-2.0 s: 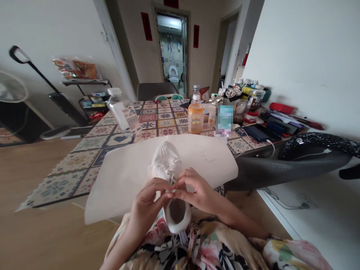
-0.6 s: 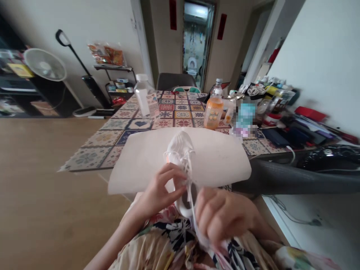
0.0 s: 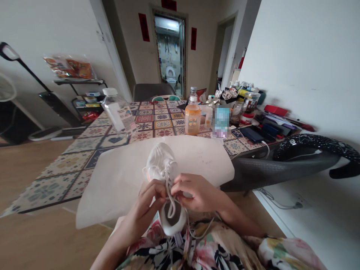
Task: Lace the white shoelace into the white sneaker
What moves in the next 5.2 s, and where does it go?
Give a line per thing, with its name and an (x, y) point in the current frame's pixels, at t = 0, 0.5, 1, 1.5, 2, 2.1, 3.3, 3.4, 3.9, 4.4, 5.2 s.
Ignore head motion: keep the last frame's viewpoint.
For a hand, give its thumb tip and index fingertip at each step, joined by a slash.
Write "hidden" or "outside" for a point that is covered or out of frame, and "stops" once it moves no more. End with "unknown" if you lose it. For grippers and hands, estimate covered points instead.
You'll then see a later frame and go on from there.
white shoelace: (169, 194) (168, 203) (170, 192) (170, 203) (168, 201) (168, 201) (168, 192) (168, 192) (168, 194) (168, 191) (168, 194)
left hand: (163, 195)/(163, 204) (146, 204)/(148, 217) (128, 233)/(130, 247) (165, 211)/(167, 216) (162, 211)/(164, 214) (162, 210)/(164, 212) (118, 194)/(117, 201) (135, 193)/(139, 196) (156, 202)/(154, 207) (143, 212)/(143, 218) (166, 197)/(166, 194)
right hand: (176, 199)/(172, 200) (177, 210)/(183, 206) (209, 168)/(204, 173) (172, 211)/(170, 214) (169, 212)/(168, 213) (166, 215)/(168, 211) (193, 191)/(196, 191) (181, 189)/(186, 190) (184, 200)/(187, 200) (184, 201)/(182, 197) (166, 203)/(169, 200)

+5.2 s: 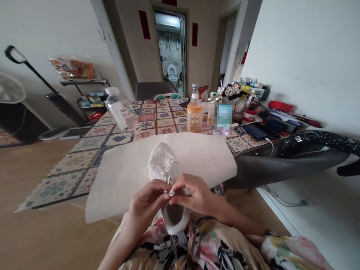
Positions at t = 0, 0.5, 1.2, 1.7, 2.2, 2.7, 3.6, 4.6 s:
left hand: (169, 194)/(169, 191) (168, 194)/(165, 197) (167, 194)/(170, 194) (166, 189)/(167, 195) (160, 178)/(162, 182) (170, 199)/(168, 195) (169, 196)/(166, 204) unknown
right hand: (169, 200)/(172, 197) (176, 191)/(173, 177) (172, 190)/(171, 190) (170, 198)/(170, 192) (176, 211)/(182, 209) (176, 189)/(171, 189) (175, 196)/(173, 196) (217, 175)/(214, 181)

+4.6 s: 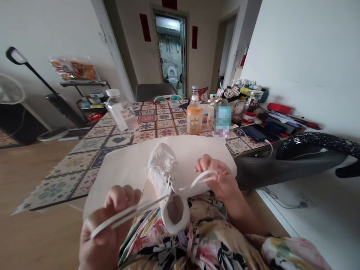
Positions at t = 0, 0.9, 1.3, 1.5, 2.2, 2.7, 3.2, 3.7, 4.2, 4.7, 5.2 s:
white shoelace: (170, 193) (174, 201) (171, 202) (171, 203) (170, 190) stops
right hand: (217, 177)/(214, 183) (178, 208)/(177, 211) (178, 208)/(172, 209) (175, 208)/(171, 207) (211, 164)/(207, 172) (180, 191)/(188, 195) (192, 200)/(193, 197) (178, 184)/(179, 184) (180, 196)/(184, 192) (185, 191)/(187, 194) (171, 193)/(170, 195)

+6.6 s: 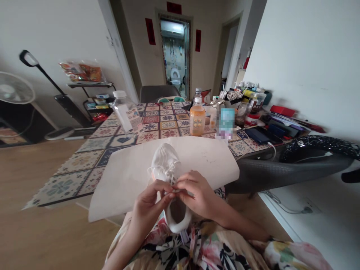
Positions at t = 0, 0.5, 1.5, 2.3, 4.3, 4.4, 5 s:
white shoelace: (173, 187) (174, 188) (173, 190) (175, 193) (174, 192) (174, 192) (178, 204)
left hand: (172, 193)/(171, 195) (172, 191)/(173, 192) (171, 192)/(167, 193) (168, 195)/(167, 191) (116, 233)/(113, 253) (146, 237)/(146, 250) (177, 210)/(176, 216)
right hand: (175, 194)/(171, 192) (176, 196)/(175, 190) (176, 201)/(175, 204) (177, 200)/(182, 198) (222, 169)/(217, 173) (208, 177)/(206, 180) (180, 206)/(183, 210)

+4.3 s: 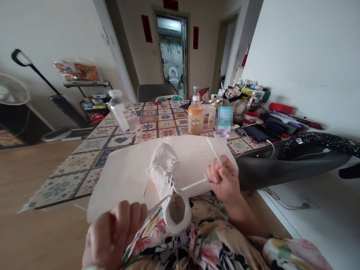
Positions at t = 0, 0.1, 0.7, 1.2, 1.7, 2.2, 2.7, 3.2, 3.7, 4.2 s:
white shoelace: (173, 192) (173, 192) (177, 203) (171, 202) (173, 203) (173, 189) stops
left hand: (113, 235)/(112, 254) (145, 237)/(145, 250) (176, 209)/(176, 215) (170, 206)/(168, 211) (169, 200)/(169, 206) (129, 177)/(124, 182) (159, 195)/(157, 205) (160, 200)/(162, 205) (170, 197)/(171, 203) (171, 194)/(171, 197)
right hand: (221, 168)/(216, 172) (207, 176)/(205, 179) (178, 205)/(182, 210) (177, 209)/(173, 213) (182, 211)/(176, 215) (222, 165)/(219, 166) (187, 189)/(187, 194) (194, 195)/(190, 194) (175, 192)/(174, 192) (175, 193)/(176, 195)

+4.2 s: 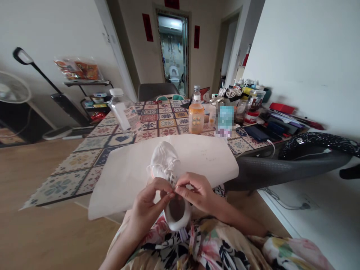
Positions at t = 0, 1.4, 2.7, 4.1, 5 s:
white shoelace: (173, 187) (172, 190) (175, 192) (173, 190) (174, 201)
left hand: (171, 193)/(171, 196) (166, 185)/(166, 189) (171, 197)/(170, 201) (132, 216)/(138, 229) (172, 204)/(171, 210)
right hand: (176, 191)/(176, 194) (174, 201)/(176, 202) (181, 192)/(180, 191) (212, 167)/(206, 175) (179, 205)/(178, 200)

